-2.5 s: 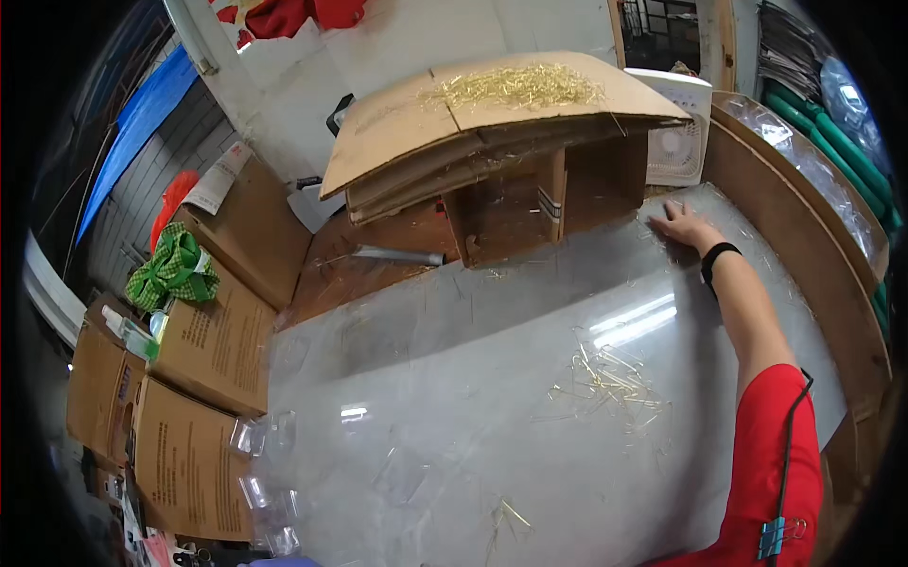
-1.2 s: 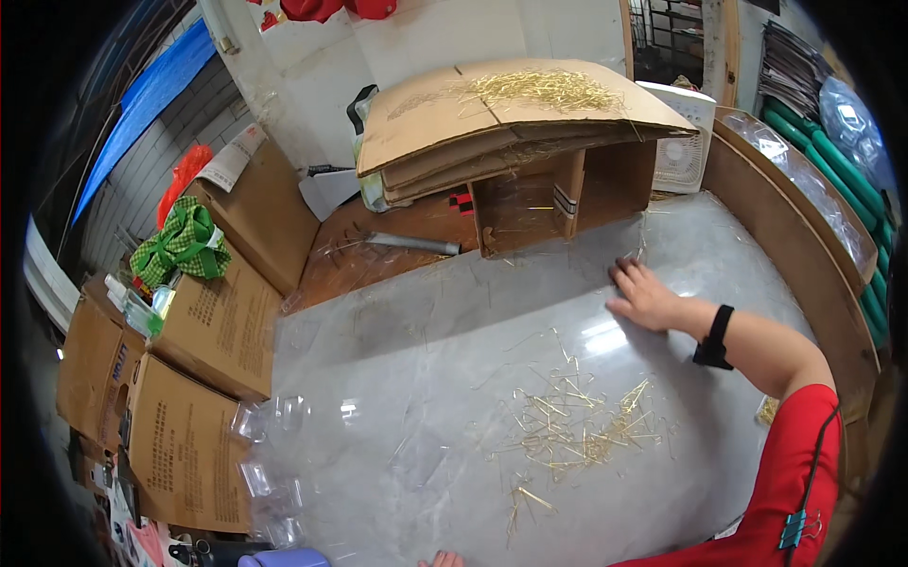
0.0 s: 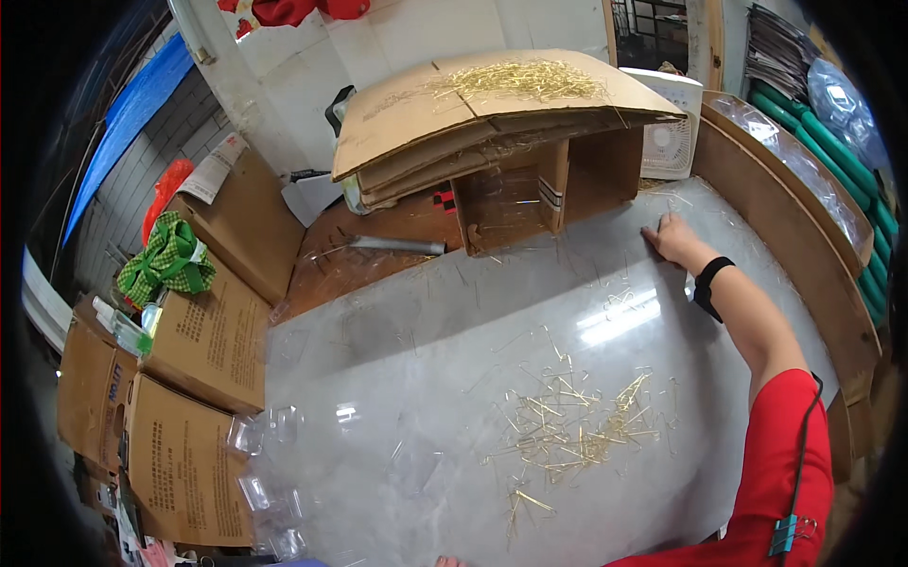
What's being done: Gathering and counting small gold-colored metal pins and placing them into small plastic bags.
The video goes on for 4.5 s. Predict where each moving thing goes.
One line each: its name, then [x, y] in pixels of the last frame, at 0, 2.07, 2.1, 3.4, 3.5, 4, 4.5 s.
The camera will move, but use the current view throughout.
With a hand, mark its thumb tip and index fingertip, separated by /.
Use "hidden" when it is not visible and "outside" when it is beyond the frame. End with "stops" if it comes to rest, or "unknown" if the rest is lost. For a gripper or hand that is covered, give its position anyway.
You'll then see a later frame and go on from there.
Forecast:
large loose pile of gold pins: [582, 421] [582, 421] [582, 421] [582, 421] [582, 421] [555, 446] [549, 464]
left hand: outside/[457, 561] outside/[481, 566] outside/[481, 566] outside outside/[483, 566] outside/[487, 566] outside/[482, 558]
right hand: [642, 230]/[661, 223] [426, 359]/[418, 320] [437, 375]/[423, 338] [452, 286]/[462, 260] [446, 297]/[459, 266] [487, 459]/[462, 415] [516, 533]/[492, 491]

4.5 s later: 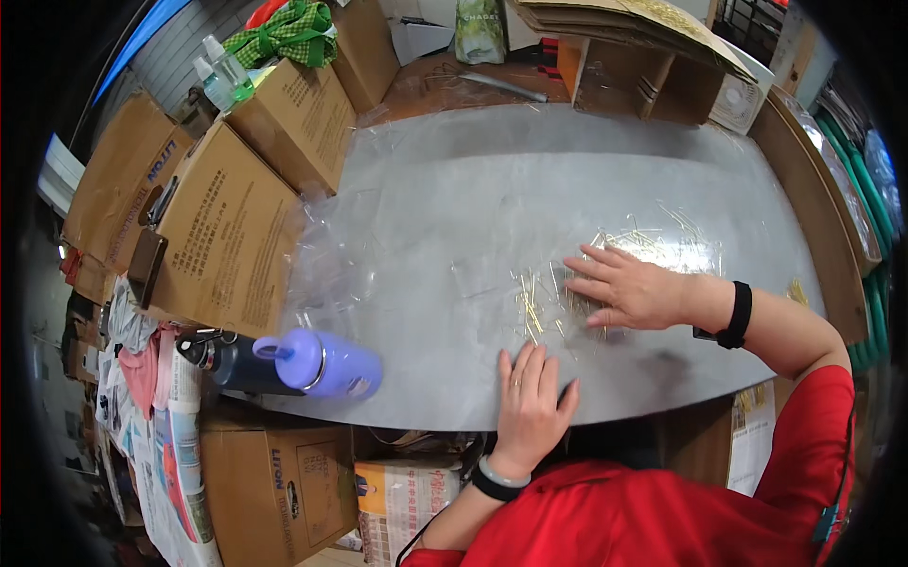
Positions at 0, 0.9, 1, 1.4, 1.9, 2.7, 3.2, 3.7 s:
small bunch of gold pins: [536, 305] [555, 335] [555, 344] [559, 357] [593, 378] [586, 385] [604, 388] [604, 388]
large loose pile of gold pins: [631, 266] [686, 285] stops
left hand: [571, 385]/[552, 358] [527, 398]/[518, 350] [530, 395]/[518, 347] [534, 389]/[536, 352] [573, 392]/[567, 350] [558, 386]/[541, 344] [564, 384]/[552, 343] [564, 382]/[543, 340]
right hand: [591, 331]/[572, 289] [564, 394]/[556, 359] [567, 375]/[563, 344] [580, 381]/[567, 362] [622, 326]/[620, 288] [595, 366]/[579, 348] [540, 280]/[544, 263] [586, 324]/[567, 313]

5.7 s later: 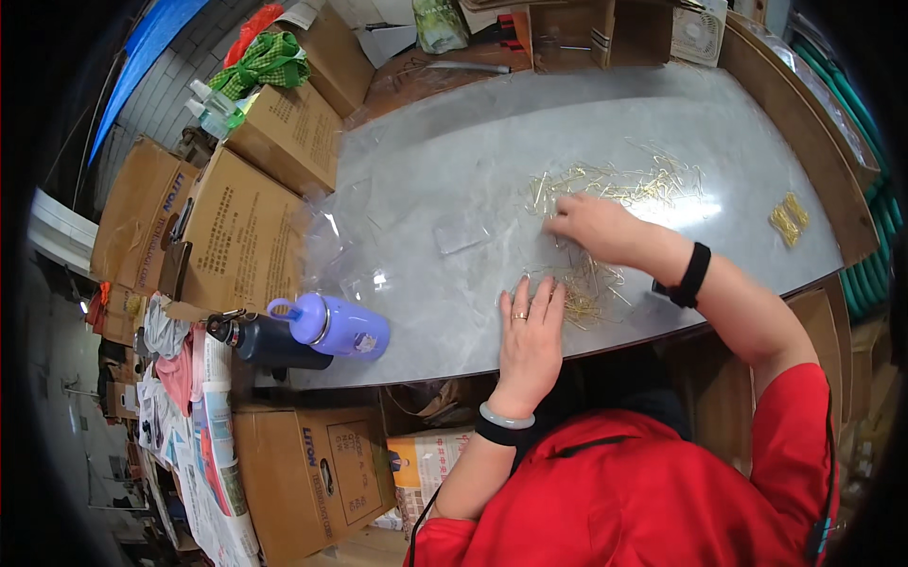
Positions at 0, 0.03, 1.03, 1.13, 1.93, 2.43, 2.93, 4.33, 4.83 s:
small bunch of gold pins: [579, 298] [579, 298] [579, 298] [579, 298] [561, 300] [561, 298] [579, 304] [582, 304] [587, 304]
left hand: [554, 320]/[559, 285] [553, 320]/[558, 284] [554, 320]/[558, 286] [554, 322]/[558, 284] [547, 341]/[518, 303] [542, 343]/[506, 283] [558, 339]/[547, 283] [578, 342]/[555, 282] [572, 332]/[548, 282]
right hand: [583, 234]/[565, 226] [583, 226]/[566, 217] [582, 235]/[571, 218] [587, 227]/[577, 206] [576, 339]/[582, 278] [570, 334]/[560, 288] [588, 303]/[583, 269] [597, 289]/[572, 265] [586, 328]/[556, 274]

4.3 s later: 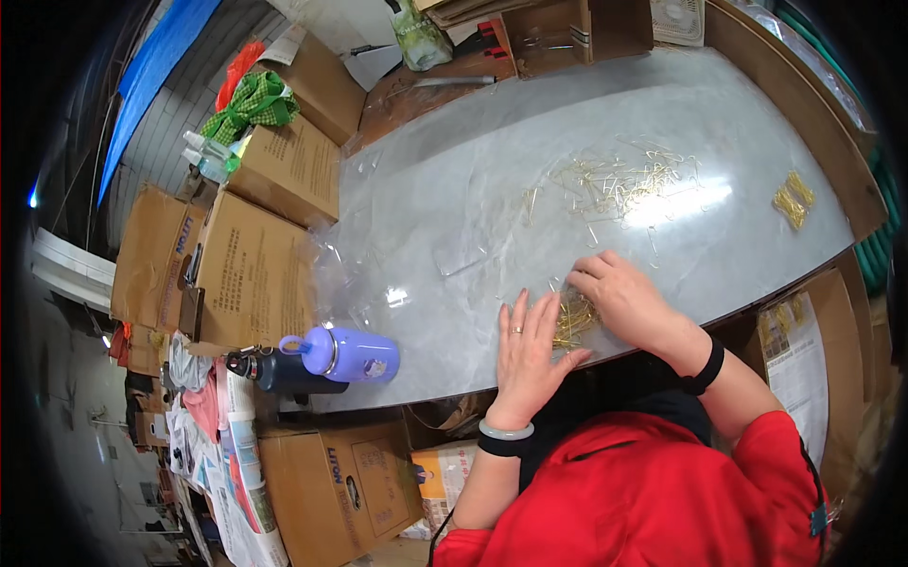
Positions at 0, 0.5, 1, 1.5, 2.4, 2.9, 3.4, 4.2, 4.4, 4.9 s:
small bunch of gold pins: [572, 319] [570, 321] [565, 321] [562, 326] [569, 316] [568, 319] [597, 307] stops
left hand: [583, 350]/[554, 294] [576, 341]/[548, 294] [568, 330]/[547, 291] [560, 353]/[544, 306] [559, 333]/[560, 295] [569, 348]/[550, 308] [597, 334]/[583, 285] [601, 325]/[588, 290] [597, 323]/[592, 290] [609, 334]/[586, 285]
right hand: [598, 297]/[571, 275] [589, 337]/[553, 287] [575, 359]/[562, 304] [584, 353]/[567, 308] [581, 351]/[572, 298] [586, 339]/[573, 298] [621, 335]/[601, 282] [643, 313]/[637, 305] [649, 295]/[638, 285] [651, 302]/[649, 293]

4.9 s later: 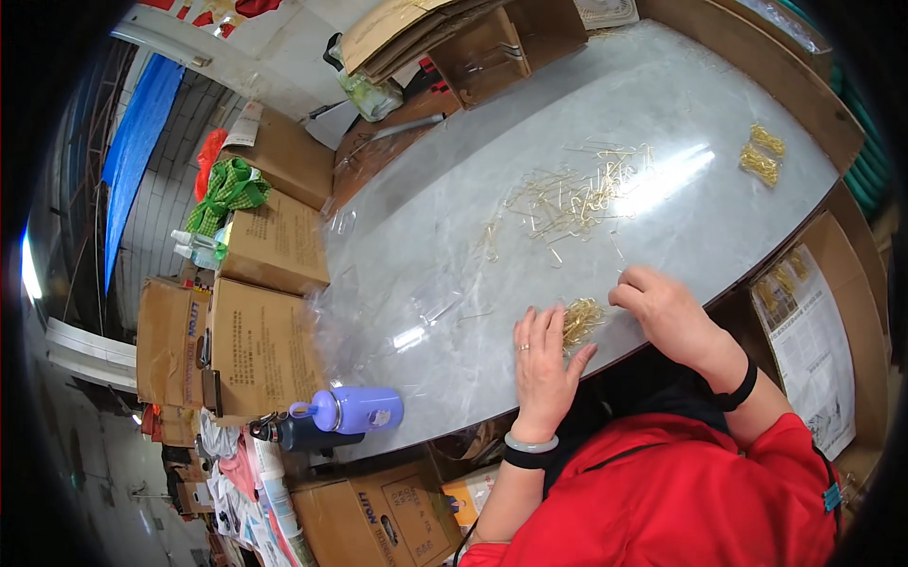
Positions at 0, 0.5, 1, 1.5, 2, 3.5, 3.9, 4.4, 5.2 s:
small clear plastic packet: [440, 298] [440, 298] [440, 298] [440, 298] [440, 298] [515, 424] [529, 428] [550, 425] [548, 423]
small bunch of gold pins: [579, 322] [577, 320] [568, 329] [550, 335] [562, 331] [547, 342] [547, 342] [540, 344] [539, 335]
left hand: [592, 347]/[558, 305] [575, 343]/[553, 307] [571, 345]/[543, 304] [550, 369]/[520, 312] [551, 351]/[534, 316] [481, 417]/[478, 380] [492, 420]/[508, 392] [524, 421]/[533, 401] [518, 414]/[520, 391]
right hand: [625, 308]/[620, 300] [589, 354]/[586, 344] [589, 345]/[557, 310] [583, 346]/[561, 313] [586, 334]/[563, 311] [520, 302]/[514, 295] [538, 294]/[536, 291] [572, 365]/[546, 321] [577, 344]/[551, 320]

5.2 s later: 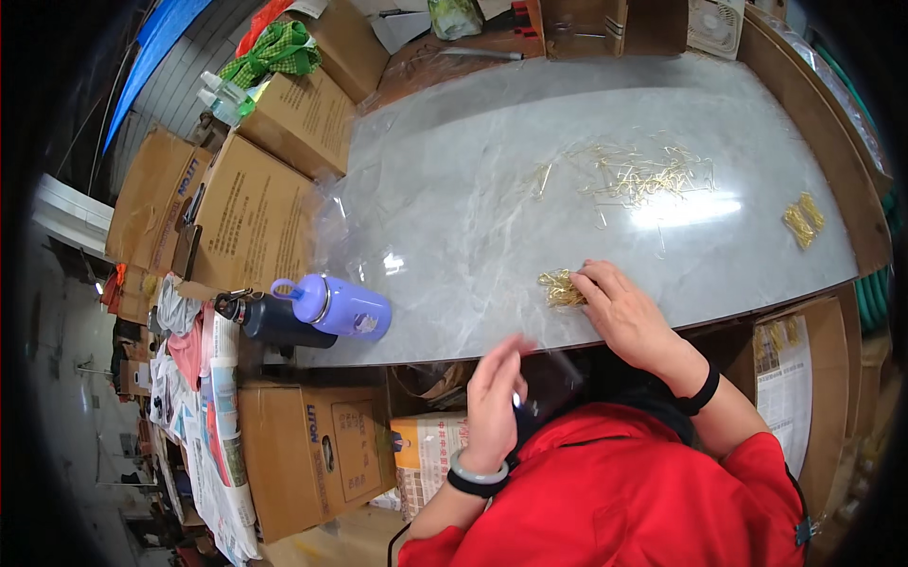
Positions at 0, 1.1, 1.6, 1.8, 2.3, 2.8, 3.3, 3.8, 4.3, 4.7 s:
small clear plastic packet: [546, 380] [532, 388] [551, 307] [565, 305] [585, 301] [585, 301] [584, 302] [585, 303] [570, 308] [577, 310]
small bunch of gold pins: [563, 288] [532, 386] [552, 307] [565, 305] [581, 301] [580, 301] [579, 302] [581, 304] [567, 309] [575, 312]
left hand: [515, 362]/[521, 340] [547, 394]/[534, 356] [571, 332]/[546, 285] [563, 324]/[514, 270] [584, 325]/[564, 281] [585, 324]/[560, 279] [586, 323]/[561, 281] [589, 328]/[570, 289] [582, 328]/[575, 300] [587, 324]/[561, 285]
right hand: [592, 311]/[577, 277] [569, 389]/[545, 371] [585, 316]/[568, 291] [597, 310]/[575, 284] [620, 315]/[621, 271] [598, 301]/[597, 280] [608, 296]/[616, 296] [600, 304]/[604, 300] [578, 286]/[589, 284] [576, 289]/[581, 283]

